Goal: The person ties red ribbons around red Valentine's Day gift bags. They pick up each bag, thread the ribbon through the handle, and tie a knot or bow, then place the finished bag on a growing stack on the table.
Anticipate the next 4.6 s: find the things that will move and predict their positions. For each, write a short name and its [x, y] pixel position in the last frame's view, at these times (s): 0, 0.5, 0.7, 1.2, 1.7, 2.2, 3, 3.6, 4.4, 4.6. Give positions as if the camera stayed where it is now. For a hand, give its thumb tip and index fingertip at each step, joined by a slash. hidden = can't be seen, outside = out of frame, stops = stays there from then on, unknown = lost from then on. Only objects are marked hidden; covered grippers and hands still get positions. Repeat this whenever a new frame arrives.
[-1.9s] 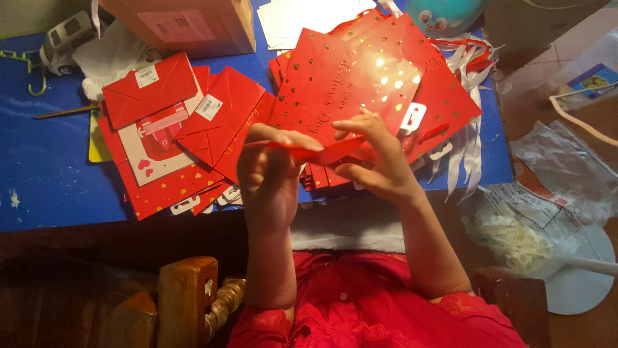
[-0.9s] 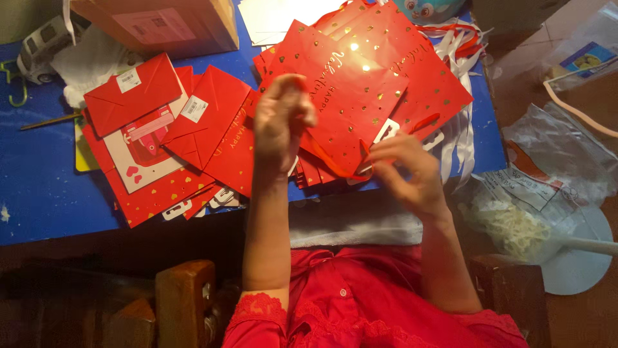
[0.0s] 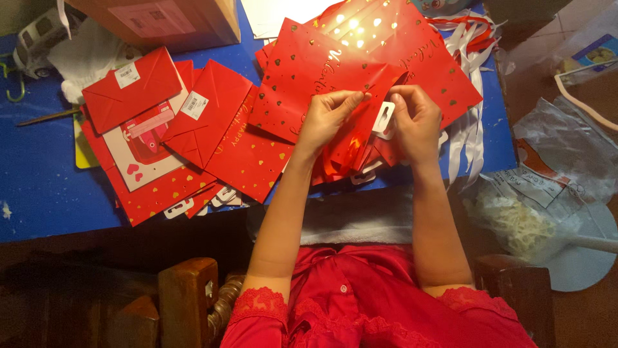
red satin ribbon: [343, 140] [345, 144] [344, 145] [341, 146] [342, 145] [352, 134] [362, 124] [355, 120] stops
left hand: [360, 96]/[367, 98] [363, 97]/[363, 108] [365, 97]/[362, 110] [373, 90]/[366, 107] [373, 93]/[369, 99] [363, 94]/[365, 89] [365, 100]/[367, 92] [357, 100]/[362, 91] stops
right hand: [394, 94]/[390, 92] [389, 106]/[388, 98] [388, 105]/[388, 98] [379, 109]/[383, 100] [381, 105]/[385, 95] [410, 89]/[407, 89] [396, 98]/[392, 88] [388, 90]/[388, 89] [389, 94]/[389, 86] [375, 104]/[380, 94]

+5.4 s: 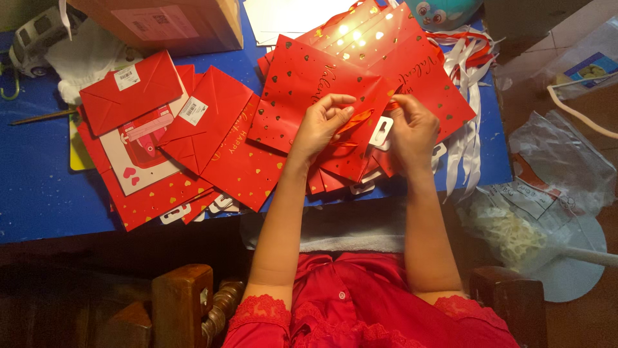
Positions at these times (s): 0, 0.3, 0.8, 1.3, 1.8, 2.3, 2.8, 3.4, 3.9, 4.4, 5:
large red Valentine's gift bag with gold hearts: [317, 100] [317, 100] [316, 99] [317, 100] [318, 99] [323, 97] [321, 94] [344, 84] [343, 85] [365, 82] [387, 81]
red satin ribbon: [351, 125] [352, 124] [350, 126] [361, 119] [363, 120] [397, 148] [373, 105] [335, 103] [355, 98] [402, 125] [401, 130]
left hand: [350, 109]/[353, 103] [356, 110]/[357, 101] [354, 109]/[357, 102] [362, 127]/[364, 106] [361, 128]/[361, 105] [373, 128]/[361, 101] [359, 131]/[357, 117] [321, 141]/[321, 122] [346, 127]/[344, 112] [390, 146]/[377, 119] [276, 176]/[264, 159]
right hand: [390, 104]/[389, 99] [387, 111]/[384, 99] [380, 115]/[378, 107] [386, 107]/[390, 97] [390, 103]/[390, 104] [416, 90]/[412, 90] [434, 102]/[415, 85] [353, 108]/[344, 95] outside outside [333, 178]/[337, 181]

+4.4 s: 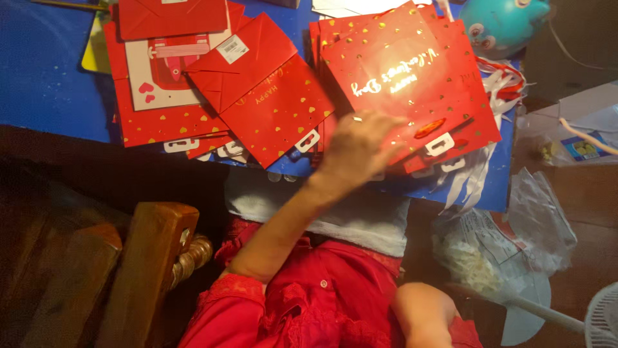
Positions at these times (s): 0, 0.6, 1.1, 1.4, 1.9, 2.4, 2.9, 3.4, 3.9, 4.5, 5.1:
large red Valentine's gift bag with gold hearts: [401, 82] [467, 50] stops
small red gift bag with gold hearts and barcode: [260, 90] [258, 85] [359, 58] [394, 69] [366, 76] [369, 78] [370, 76] [369, 76] [370, 74] stops
red satin ribbon: hidden hidden hidden hidden hidden hidden hidden [462, 56] [535, 112] [462, 164] [457, 166]
left hand: [409, 147]/[407, 116] [285, 145]/[279, 125] [347, 105]/[349, 98] [390, 112]/[397, 101] [372, 115]/[374, 111] [372, 115]/[376, 113] [374, 112]/[378, 110] [374, 112]/[377, 108] [377, 112]/[379, 109] [380, 118]/[382, 116] [381, 117]/[383, 109]
right hand: [387, 327]/[395, 333] [346, 160]/[349, 164] [437, 135]/[436, 131] [432, 106]/[469, 96] [468, 78]/[467, 76] [469, 48]/[469, 48] [505, 79]/[501, 71] [472, 56]/[476, 51] [559, 120]/[577, 97] [400, 122]/[399, 119] [395, 122]/[396, 118]

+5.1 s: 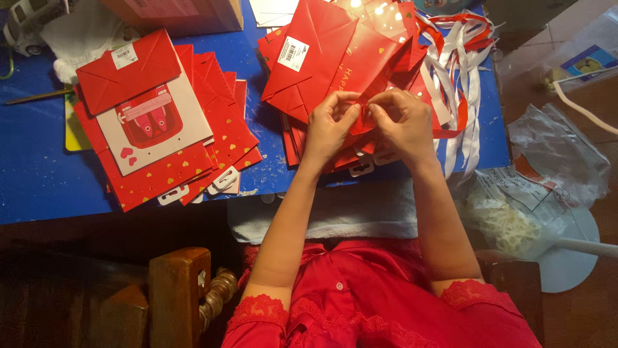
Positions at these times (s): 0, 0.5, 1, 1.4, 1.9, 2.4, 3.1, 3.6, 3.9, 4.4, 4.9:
small red gift bag with gold hearts and barcode: [333, 68] [334, 69] [334, 68] [334, 68] [334, 68] [325, 73] [317, 76] stops
red satin ribbon: [447, 131] [448, 135] [446, 135] [445, 132] [447, 120] [438, 104] [339, 113] [315, 94] [323, 82] [311, 82] [315, 80]
left hand: [358, 105]/[358, 96] [358, 109]/[362, 100] [360, 110]/[365, 105] [364, 110]/[366, 105] [341, 95]/[345, 96] [349, 97]/[355, 87] [345, 99]/[345, 98] [308, 80]/[316, 83] [345, 103]/[347, 94] [334, 92]/[334, 85] [349, 108]/[347, 102]
right hand: [372, 106]/[372, 103] [380, 116]/[383, 111] [378, 115]/[380, 112] [376, 117]/[379, 114] [379, 117]/[382, 104] [369, 111]/[372, 99] [356, 112]/[361, 107] [355, 111]/[358, 106] [359, 109]/[365, 108] [357, 115]/[361, 111] [361, 109]/[367, 108]

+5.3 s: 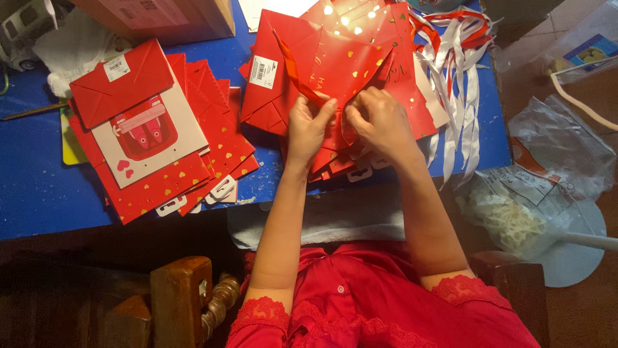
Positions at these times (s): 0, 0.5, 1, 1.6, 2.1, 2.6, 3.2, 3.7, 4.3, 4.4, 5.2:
red satin ribbon: [301, 85] [300, 88] [294, 85] [285, 100] [284, 115] [311, 120] [342, 115] [299, 131] [302, 126] [303, 127] [355, 121]
left hand: [334, 100]/[328, 93] [341, 105]/[339, 94] [330, 99]/[317, 79] [315, 100]/[302, 79] [233, 109]/[236, 101] [172, 127]/[182, 108] [350, 84]/[348, 67] [361, 81]/[363, 75] [361, 81]/[360, 81] [364, 81]/[361, 81] [370, 76]/[364, 79]
right hand: [349, 109]/[358, 110] [350, 108]/[359, 111] [352, 109]/[357, 107] [357, 105]/[357, 107] [356, 112]/[358, 107] [360, 109]/[361, 105] [374, 88]/[376, 73] [377, 89]/[373, 74] [377, 84]/[375, 76] [377, 84]/[374, 78] [378, 85]/[376, 85]

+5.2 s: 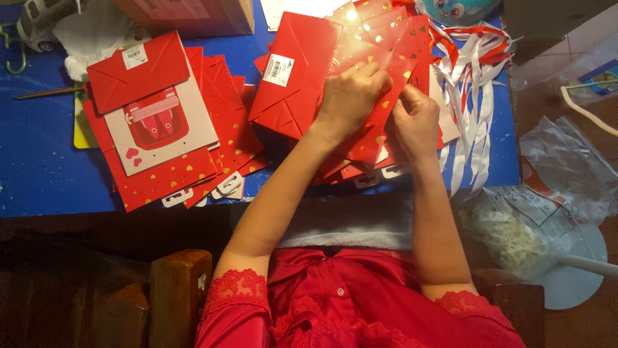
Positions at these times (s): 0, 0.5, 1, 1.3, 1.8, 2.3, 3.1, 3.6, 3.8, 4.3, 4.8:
small red gift bag with gold hearts and barcode: [329, 85] [331, 90] [332, 96] [332, 97] [331, 98] [332, 100] [326, 99] stops
red satin ribbon: [365, 127] [354, 120] [373, 96] [366, 96] [358, 98] [356, 91] [347, 87] [354, 84] [352, 88] [358, 94] [359, 94]
left hand: [384, 84]/[379, 86] [365, 100]/[367, 77] [360, 103]/[361, 83] [358, 103]/[360, 78] [349, 91]/[356, 78] [350, 102]/[349, 77] [340, 85]/[334, 84] [349, 88]/[344, 93] [346, 88]/[346, 89] [359, 93]/[348, 82] [356, 93]/[349, 87]
right hand: [391, 93]/[389, 93] [395, 92]/[389, 90] [439, 85]/[429, 83] [449, 88]/[439, 85] [405, 93]/[412, 85] [408, 99]/[410, 92] [403, 99]/[404, 85] [386, 96]/[397, 85] [387, 94]/[390, 91] [392, 94]/[394, 85] [402, 88]/[401, 91]

